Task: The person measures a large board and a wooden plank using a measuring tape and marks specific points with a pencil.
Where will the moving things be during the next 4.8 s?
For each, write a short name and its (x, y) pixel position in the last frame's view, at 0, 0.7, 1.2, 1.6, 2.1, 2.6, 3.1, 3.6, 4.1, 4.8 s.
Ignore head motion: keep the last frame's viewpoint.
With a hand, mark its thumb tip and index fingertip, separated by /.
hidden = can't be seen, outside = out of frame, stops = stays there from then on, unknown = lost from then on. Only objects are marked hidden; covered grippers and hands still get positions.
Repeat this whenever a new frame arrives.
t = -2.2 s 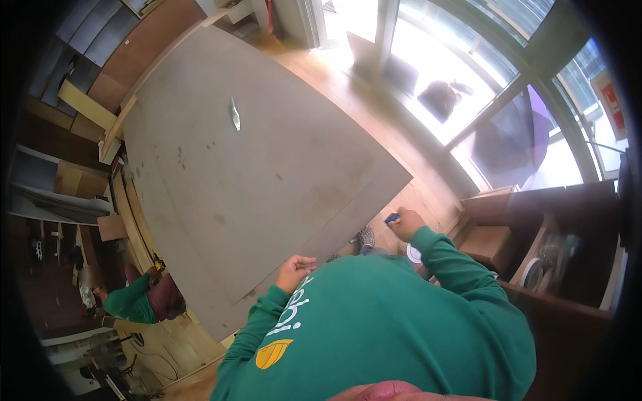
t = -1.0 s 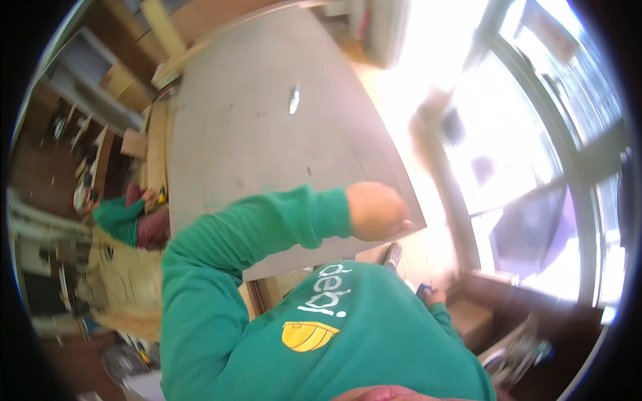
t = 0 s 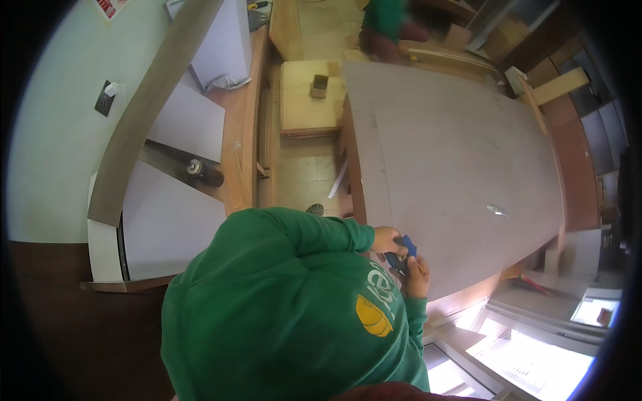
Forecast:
blue tape measure: (401, 252) (360, 193) (353, 199) (314, 186) (264, 158) (244, 191) (259, 232) (246, 240) (242, 237) (240, 235)
yellow pencil: hidden (398, 211) (361, 183) hidden hidden hidden hidden hidden (238, 234) hidden
left hand: (407, 253)/(401, 250) (379, 188)/(374, 195) (364, 187)/(367, 191) (320, 173)/(322, 181) (269, 155)/(268, 163) (251, 193)/(250, 197) (264, 231)/(255, 237) (248, 238)/(243, 243) (241, 235)/(243, 239) (249, 246)/(240, 250)
right hand: (413, 258)/(410, 254) (404, 202)/(403, 196) (368, 182)/(359, 181) (368, 190)/(366, 190) (376, 226)/(380, 227) (383, 223)/(386, 218) (410, 248)/(410, 248) (405, 249)/(406, 248) (395, 256)/(398, 256) (392, 259)/(395, 260)

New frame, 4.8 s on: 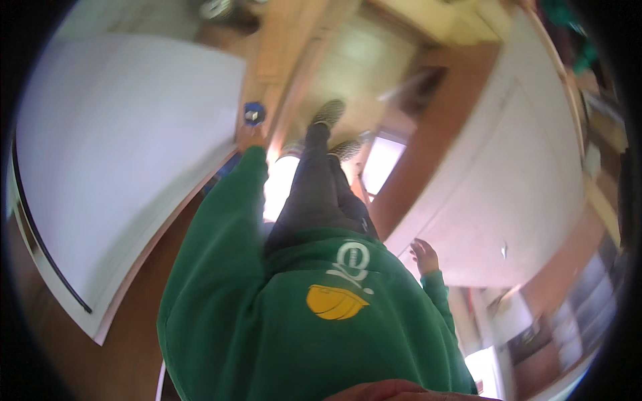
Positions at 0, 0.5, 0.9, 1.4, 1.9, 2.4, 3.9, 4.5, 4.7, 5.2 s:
yellow pencil: hidden hidden hidden hidden hidden hidden (324, 118) (442, 12) outside outside
left hand: (260, 124)/(245, 123) (273, 132)/(276, 117) (327, 116)/(305, 114) (266, 117)/(262, 107) (248, 153)/(245, 155) (248, 130)/(247, 132) (325, 132)/(323, 130) outside (245, 33)/(225, 44) (234, 31)/(213, 46)
right hand: (414, 244)/(415, 241) (397, 264)/(398, 259) (362, 265)/(367, 262) (389, 249)/(381, 257) (420, 259)/(421, 253) (421, 251)/(421, 247) (400, 204)/(403, 181) (424, 12)/(413, 22) outside (413, 2)/(410, 14)

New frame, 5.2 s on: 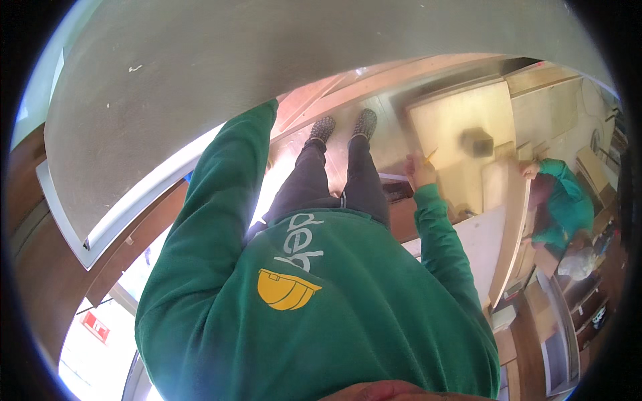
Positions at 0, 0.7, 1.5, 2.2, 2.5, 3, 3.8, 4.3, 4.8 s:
yellow pencil: (429, 155) (392, 197) (322, 209) stops
left hand: (278, 77)/(256, 73) (278, 58)/(248, 34) (298, 41)/(291, 33) (299, 37)/(293, 26) (296, 36)/(290, 25) stops
right hand: (417, 152)/(407, 157) (384, 188)/(376, 190) (318, 200)/(313, 205) stops

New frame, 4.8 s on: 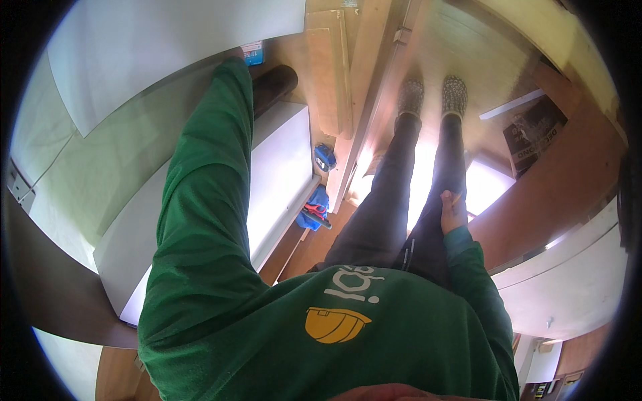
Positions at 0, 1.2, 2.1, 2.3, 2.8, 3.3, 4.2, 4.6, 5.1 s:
yellow pencil: (456, 200) (458, 201) (446, 201) (431, 213) (428, 275) (400, 280) (353, 285) (384, 293) (414, 299)
left hand: (268, 45)/(253, 37) (275, 47)/(253, 38) (288, 26)/(271, 25) (299, 20)/(282, 19) (377, 108)/(356, 107) (431, 252)/(445, 245) (449, 308)/(451, 297) (437, 304)/(431, 296) (423, 309)/(415, 303)
right hand: (448, 192)/(446, 201) (449, 192)/(446, 201) (442, 197)/(440, 197) (431, 216)/(428, 214) (420, 283)/(420, 276) (392, 279)/(384, 278) (363, 282)/(359, 276) (389, 284)/(391, 281) (408, 298)/(411, 296)

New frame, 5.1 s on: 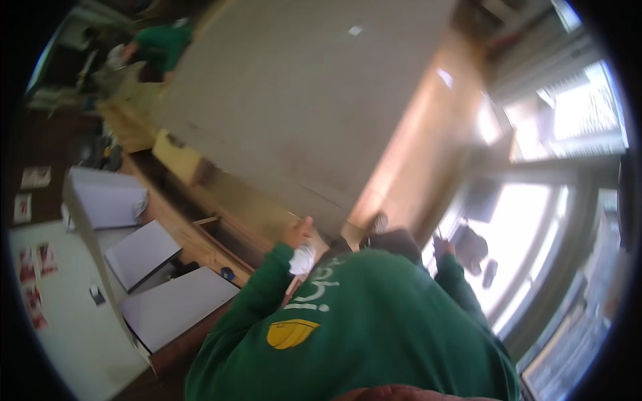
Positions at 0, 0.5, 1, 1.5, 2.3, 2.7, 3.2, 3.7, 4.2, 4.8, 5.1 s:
yellow pencil: (439, 233) (475, 174) (488, 136) (510, 100) (498, 14) (502, 7) outside outside outside outside outside
left hand: (305, 221)/(304, 232) (364, 172)/(363, 189) (395, 106)/(392, 122) (404, 13)/(399, 15) (439, 25)/(436, 34) outside outside (467, 1)/(466, 6) outside outside outside
right hand: (431, 242)/(434, 238) (471, 175)/(470, 184) (486, 152)/(487, 153) (509, 111)/(509, 113) (495, 16)/(495, 19) (498, 7)/(497, 8) outside outside outside outside outside

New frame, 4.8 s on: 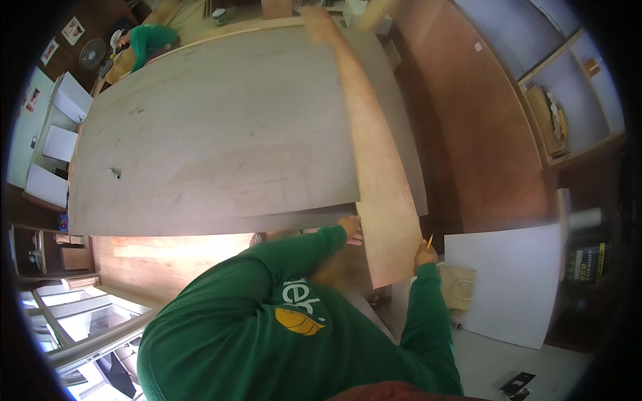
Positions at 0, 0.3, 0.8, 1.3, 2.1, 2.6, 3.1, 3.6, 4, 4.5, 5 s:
yellow pencil: (429, 243) (424, 263) (428, 291) (430, 296) (391, 283) (354, 285) (266, 281) (204, 302) (168, 317) (128, 285) (108, 306)
long wooden plank: (371, 135) (369, 141) (377, 148) (371, 146) (307, 101) (200, 140) (140, 181) (112, 198) (101, 211) (88, 221) (75, 213)
left hand: (362, 216)/(363, 221) (364, 234)/(366, 240) (372, 238)/(374, 246) (363, 153)/(367, 155) (295, 150)/(294, 138) (174, 199)/(172, 176) (116, 218)/(117, 206) (91, 233)/(92, 223) (87, 238)/(89, 228) (84, 252)/(89, 244) (73, 216)/(79, 216)
right hand: (424, 240)/(423, 245) (421, 261)/(418, 265) (426, 288)/(422, 291) (425, 289)/(424, 293) (385, 278)/(378, 284) (344, 283)/(343, 290) (255, 280)/(268, 288) (194, 298)/(208, 303) (157, 312)/(176, 319) (125, 286)/(132, 292) (106, 301)/(112, 310)

